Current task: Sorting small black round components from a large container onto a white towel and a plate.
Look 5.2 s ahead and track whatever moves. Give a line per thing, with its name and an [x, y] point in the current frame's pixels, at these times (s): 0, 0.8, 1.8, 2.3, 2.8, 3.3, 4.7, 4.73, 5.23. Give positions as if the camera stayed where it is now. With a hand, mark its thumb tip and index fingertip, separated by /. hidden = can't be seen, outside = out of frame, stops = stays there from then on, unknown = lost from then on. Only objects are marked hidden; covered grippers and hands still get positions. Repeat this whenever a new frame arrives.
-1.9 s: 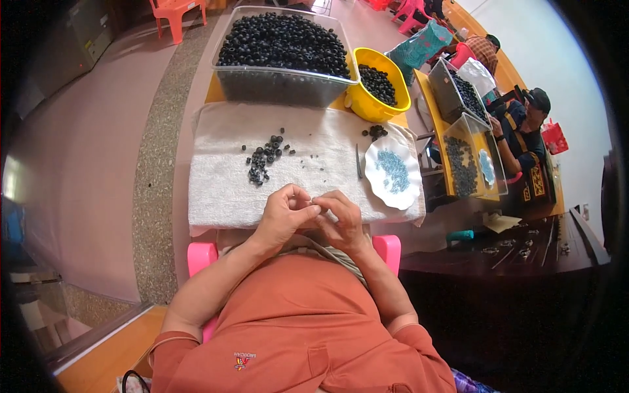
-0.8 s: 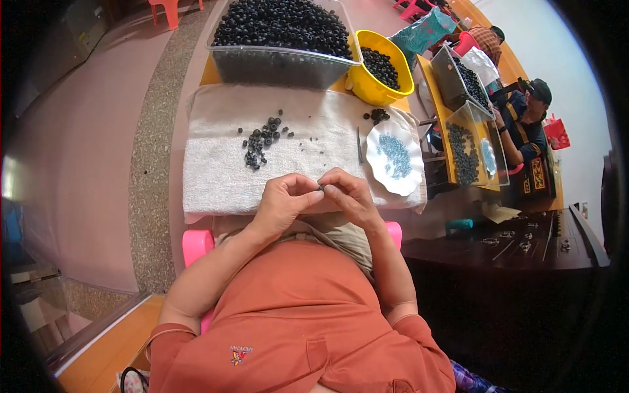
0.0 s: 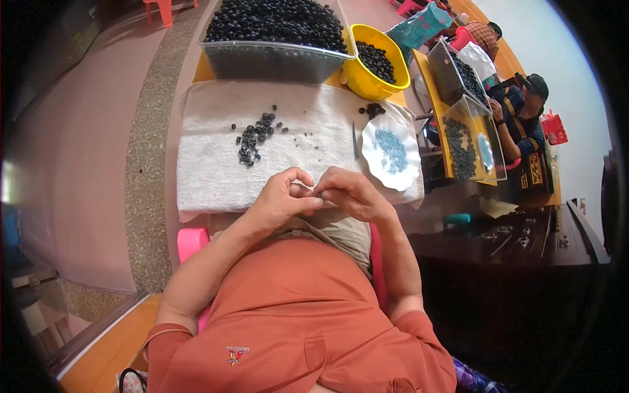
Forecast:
small black round component: [319, 195] hidden [311, 184] [358, 138] hidden hidden hidden hidden hidden
small black round component: hidden hidden hidden hidden hidden hidden [264, 140] [265, 140] [290, 144]
left hand: [317, 201]/[311, 188] [315, 198]/[306, 184] [313, 193]/[306, 185] [314, 188]/[310, 184] [312, 186]/[310, 184] [314, 187]/[311, 186] [308, 180]/[304, 180] [308, 180]/[304, 180] [289, 164]/[291, 165]
right hand: [326, 196]/[321, 192] [315, 206]/[314, 191] [314, 200]/[315, 184] [357, 143]/[359, 128] [373, 89]/[376, 81] [303, 131]/[303, 118] [270, 146]/[268, 136] [270, 145]/[268, 136] [294, 153]/[293, 141]

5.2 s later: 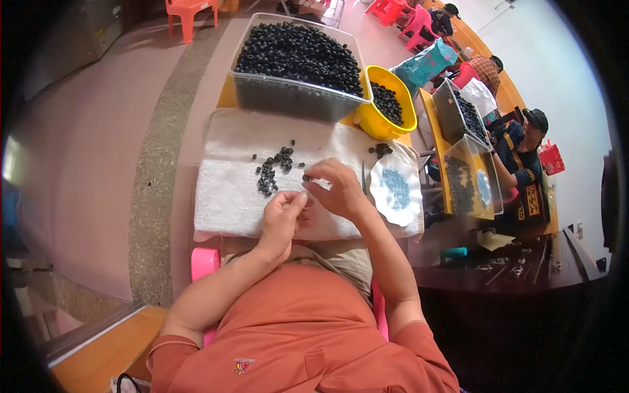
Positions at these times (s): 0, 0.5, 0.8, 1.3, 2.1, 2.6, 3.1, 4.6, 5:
small black round component: [307, 178] [318, 204] [318, 203] [313, 202] [321, 210] [321, 211] [322, 213] [315, 206] [315, 208]
left hand: [305, 197]/[306, 198] [310, 203]/[310, 200] [313, 205]/[311, 200] [310, 205]/[307, 199] [317, 214]/[314, 203] [318, 214]/[311, 199] [320, 216]/[314, 205] [314, 208]/[316, 200] [314, 210]/[316, 203]
right hand: [309, 187]/[309, 176] [317, 213]/[321, 201] [319, 213]/[321, 199] [319, 210]/[320, 199] [320, 220]/[318, 205] [326, 219]/[322, 207] [332, 219]/[330, 214] [374, 193]/[376, 187] [398, 205]/[398, 199]

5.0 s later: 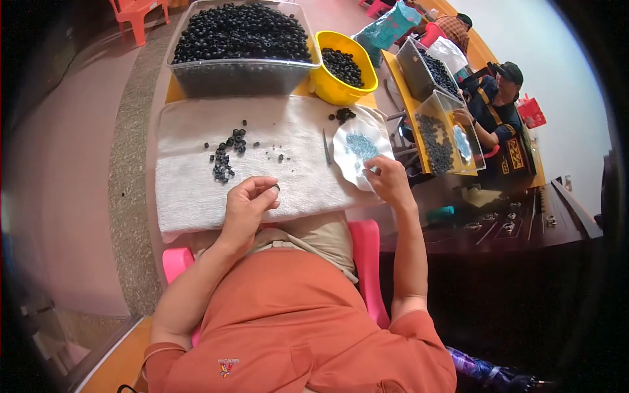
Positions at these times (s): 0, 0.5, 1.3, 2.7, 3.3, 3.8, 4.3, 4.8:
right hand: [368, 171]/[368, 164] [360, 171]/[359, 168] [363, 172]/[359, 169] [288, 191]/[284, 187] [287, 196]/[283, 186] [287, 193]/[283, 181] [285, 161]/[284, 154] [293, 165]/[282, 158]

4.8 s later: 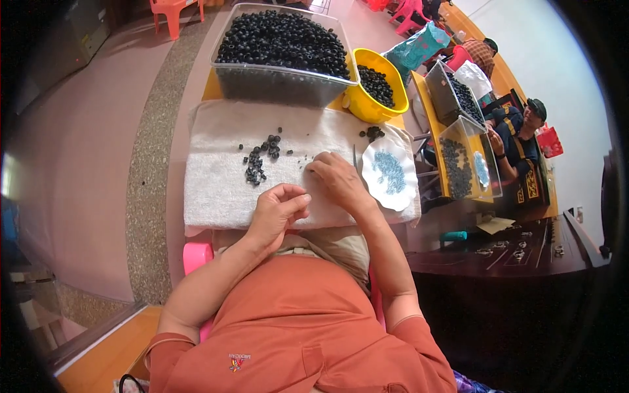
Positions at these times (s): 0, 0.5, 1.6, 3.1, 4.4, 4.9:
right hand: [321, 175]/[312, 168] [317, 174]/[310, 167] [319, 190]/[315, 188] [316, 199]/[311, 200] [311, 209]/[315, 191] [306, 211]/[309, 193]

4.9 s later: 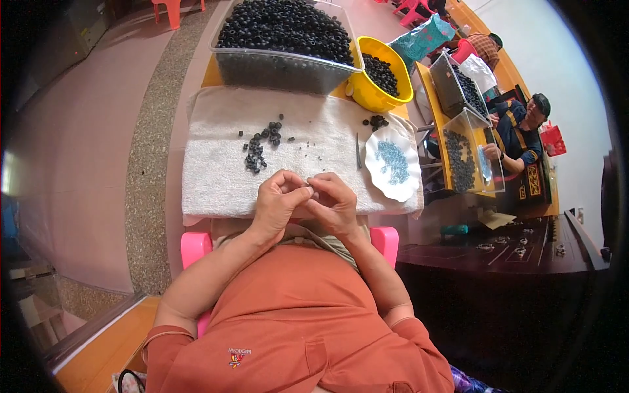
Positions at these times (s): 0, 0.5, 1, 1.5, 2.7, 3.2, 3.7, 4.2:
small black round component: [310, 185] [313, 186] [314, 187] [313, 186] [352, 156] hidden hidden hidden
right hand: [307, 200]/[311, 182] [312, 197]/[316, 181] [315, 195]/[316, 182] [314, 193]/[316, 180] [352, 165]/[350, 154] [380, 106]/[381, 96] [299, 145]/[294, 132] [293, 133]/[276, 126]

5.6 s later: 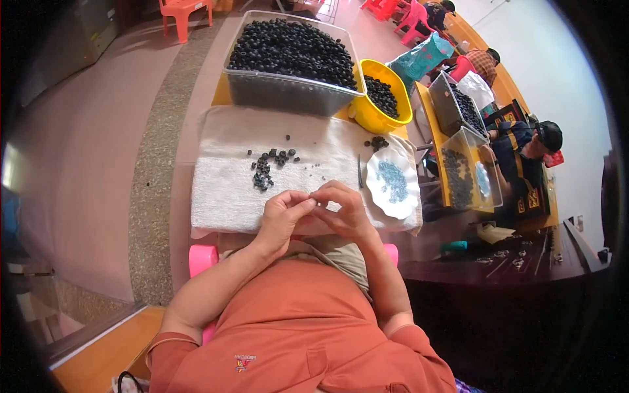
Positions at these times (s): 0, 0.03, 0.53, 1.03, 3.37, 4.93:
left hand: [311, 202]/[313, 199] [311, 202]/[312, 199] [312, 200]/[310, 199] [313, 206]/[310, 201] [312, 206]/[308, 199] [321, 210]/[321, 210]
right hand: [314, 210]/[315, 196] [313, 210]/[315, 197] [312, 213]/[314, 201] [317, 215]/[315, 203] [380, 184]/[382, 183] [345, 215]/[346, 209]

